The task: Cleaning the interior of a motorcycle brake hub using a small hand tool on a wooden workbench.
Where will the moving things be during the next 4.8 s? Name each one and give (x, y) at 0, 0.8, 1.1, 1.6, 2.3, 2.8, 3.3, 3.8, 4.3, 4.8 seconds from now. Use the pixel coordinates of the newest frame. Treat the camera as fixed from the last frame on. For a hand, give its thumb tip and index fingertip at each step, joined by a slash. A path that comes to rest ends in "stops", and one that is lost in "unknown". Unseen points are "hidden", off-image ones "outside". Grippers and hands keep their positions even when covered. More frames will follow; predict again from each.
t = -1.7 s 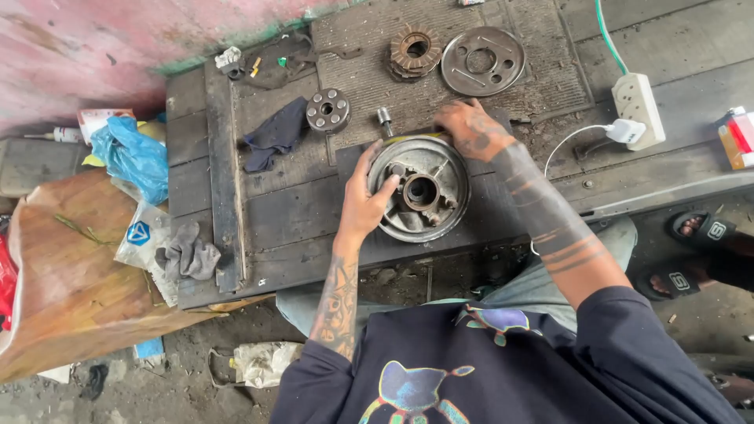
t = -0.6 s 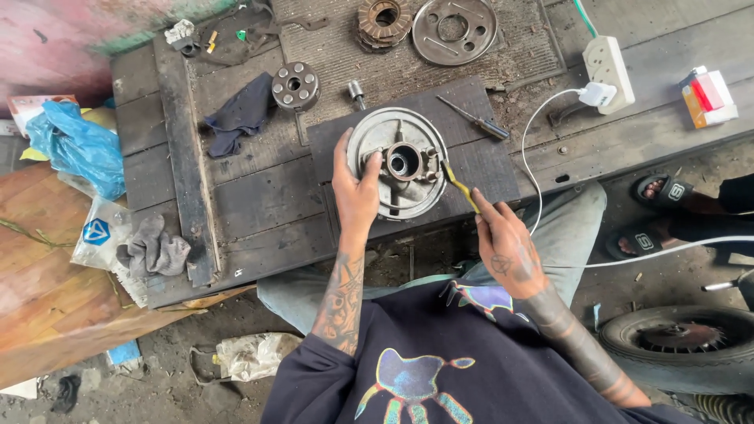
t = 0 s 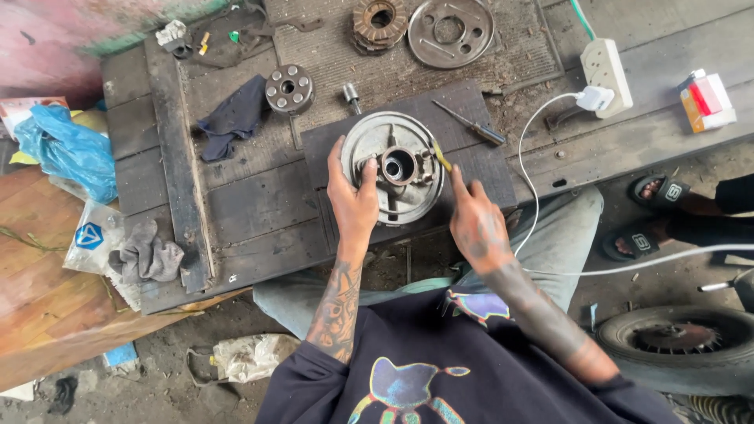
yellow-handled wire brush: (454, 173) (450, 168) (455, 196) (453, 181) (452, 163) (462, 155) (467, 144) (434, 128) (445, 122) (445, 110)
left hand: (370, 160)/(341, 137) (366, 164)/(338, 147) (361, 162)/(332, 147) (361, 166)/(330, 152) (357, 143)/(345, 113) (368, 143)/(364, 111) (380, 142)/(381, 104) (379, 151)/(370, 102) (364, 172)/(340, 140) (368, 164)/(351, 125)
right hand: (463, 206)/(456, 169) (456, 204)/(454, 163) (464, 223)/(457, 189) (464, 212)/(463, 173) (468, 184)/(454, 158) (480, 174)/(462, 154) (482, 160)/(471, 145) (450, 143)/(430, 127) (454, 130)/(445, 118) (448, 114)/(448, 104)

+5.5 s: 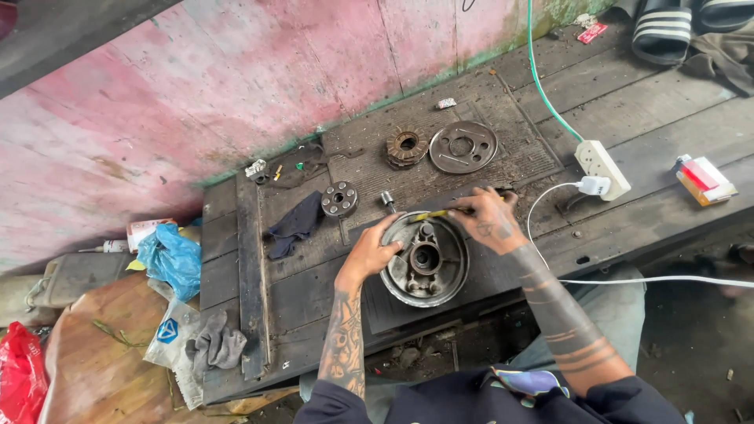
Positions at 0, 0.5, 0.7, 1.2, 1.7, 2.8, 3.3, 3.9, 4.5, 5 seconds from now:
yellow-handled wire brush: (451, 211) (445, 216) (439, 216) (464, 236) (483, 271) (472, 279) (465, 273) (460, 266) (461, 284) (463, 293)
left hand: (405, 247)/(405, 216) (408, 240)/(413, 207) (398, 246)/(394, 214) (388, 255)/(374, 229) (396, 284)/(369, 270) stops
right hand: (450, 215)/(449, 209) (448, 217)/(447, 211) (442, 216)/(441, 211) (467, 241)/(462, 235) (481, 279)/(481, 269) (472, 288)/(475, 285) (465, 283)/(469, 280) (461, 278)/(465, 278) (463, 299)/(462, 290) (460, 299)/(463, 283)

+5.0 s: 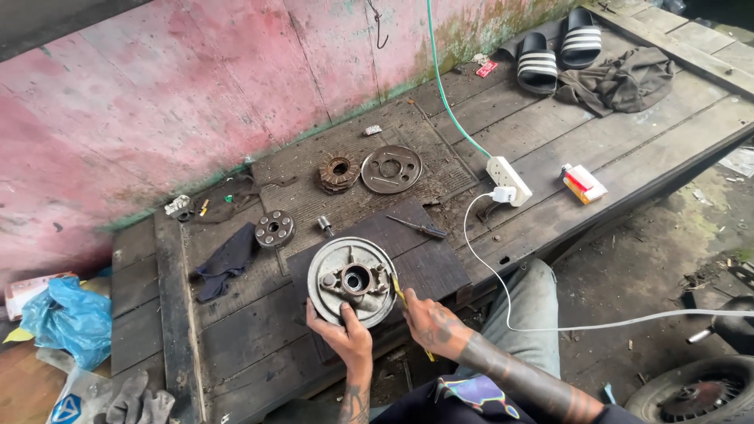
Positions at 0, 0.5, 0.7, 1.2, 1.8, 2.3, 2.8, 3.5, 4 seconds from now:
yellow-handled wire brush: (406, 307) (406, 298) (404, 311) (385, 271) (348, 253) (351, 246) (344, 256) (357, 239) (344, 251)
right hand: (404, 313)/(405, 297) (405, 307)/(407, 281) (403, 324)/(404, 301) (390, 277)/(383, 270) (352, 257)/(347, 255) (350, 250)/(351, 249) (345, 261)/(343, 257) (359, 241)/(360, 238) (341, 257)/(345, 256)

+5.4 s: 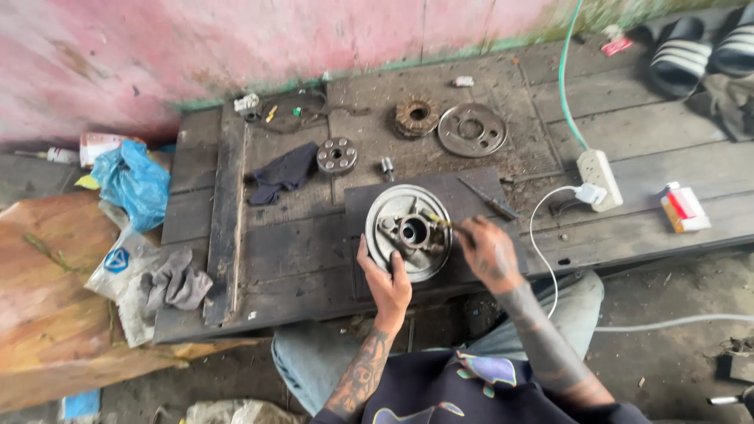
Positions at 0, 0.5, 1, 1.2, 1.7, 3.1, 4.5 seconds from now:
yellow-handled wire brush: (456, 230) (465, 255) (467, 290) (471, 269) (490, 254) (466, 259) (457, 264)
right hand: (457, 237)/(461, 230) (462, 263)/(471, 266) (467, 298)/(465, 294) (471, 283)/(475, 275) (496, 256)/(482, 247) (464, 262)/(466, 258) (455, 268)/(452, 265)

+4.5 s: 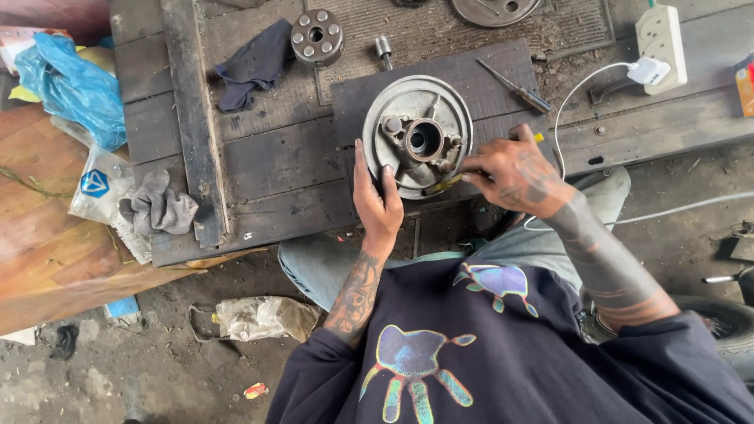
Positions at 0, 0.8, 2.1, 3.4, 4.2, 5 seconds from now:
round silver brake hub plate: (417, 138) (419, 135) (325, 123) (389, 134) (398, 143) (395, 139)
yellow-handled wire brush: (469, 173) (468, 182) (470, 191) (480, 166) (463, 167) (457, 165)
left hand: (385, 170)/(358, 144) (388, 165)/(361, 137) (309, 151)/(287, 138) (364, 164)/(353, 153) (379, 162)/(364, 153) (380, 161)/(361, 151)
right hand: (466, 178)/(463, 174) (464, 186)/(465, 182) (472, 197)/(470, 185) (488, 176)/(480, 147) (461, 166)/(455, 149) (455, 167)/(448, 145)

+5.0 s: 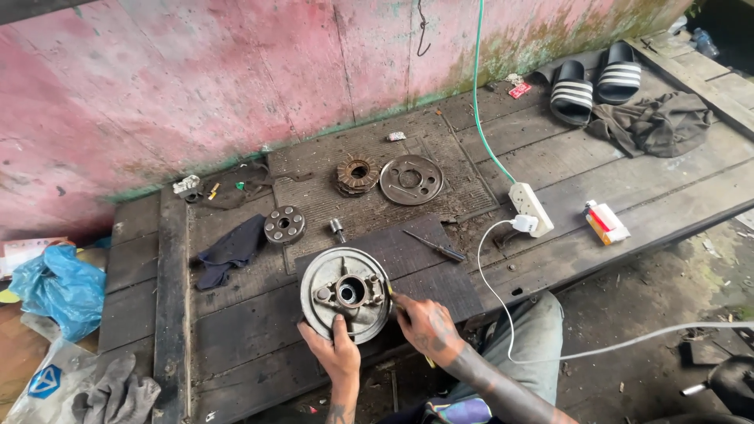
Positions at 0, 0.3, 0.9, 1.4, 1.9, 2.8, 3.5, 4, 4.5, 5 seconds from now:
yellow-handled wire brush: (402, 310) (402, 312) (400, 292) (403, 315) (396, 285) (399, 291) (406, 281) (379, 240) (355, 248) (374, 231)
left hand: (335, 316)/(319, 309) (335, 315)/(317, 311) (337, 315)/(319, 311) (335, 315)/(320, 310) (337, 315)/(322, 310) (337, 315)/(300, 317) (335, 312)/(306, 297) (340, 311)/(313, 294) (339, 305)/(327, 280) (335, 309)/(327, 292)
right hand: (400, 312)/(392, 294) (403, 314)/(393, 299) (400, 295)/(389, 279) (398, 309)/(392, 308) (397, 289)/(386, 272) (401, 297)/(388, 282) (412, 285)/(398, 273) (368, 251)/(362, 245) (337, 273)/(334, 271) (357, 237)/(357, 233)

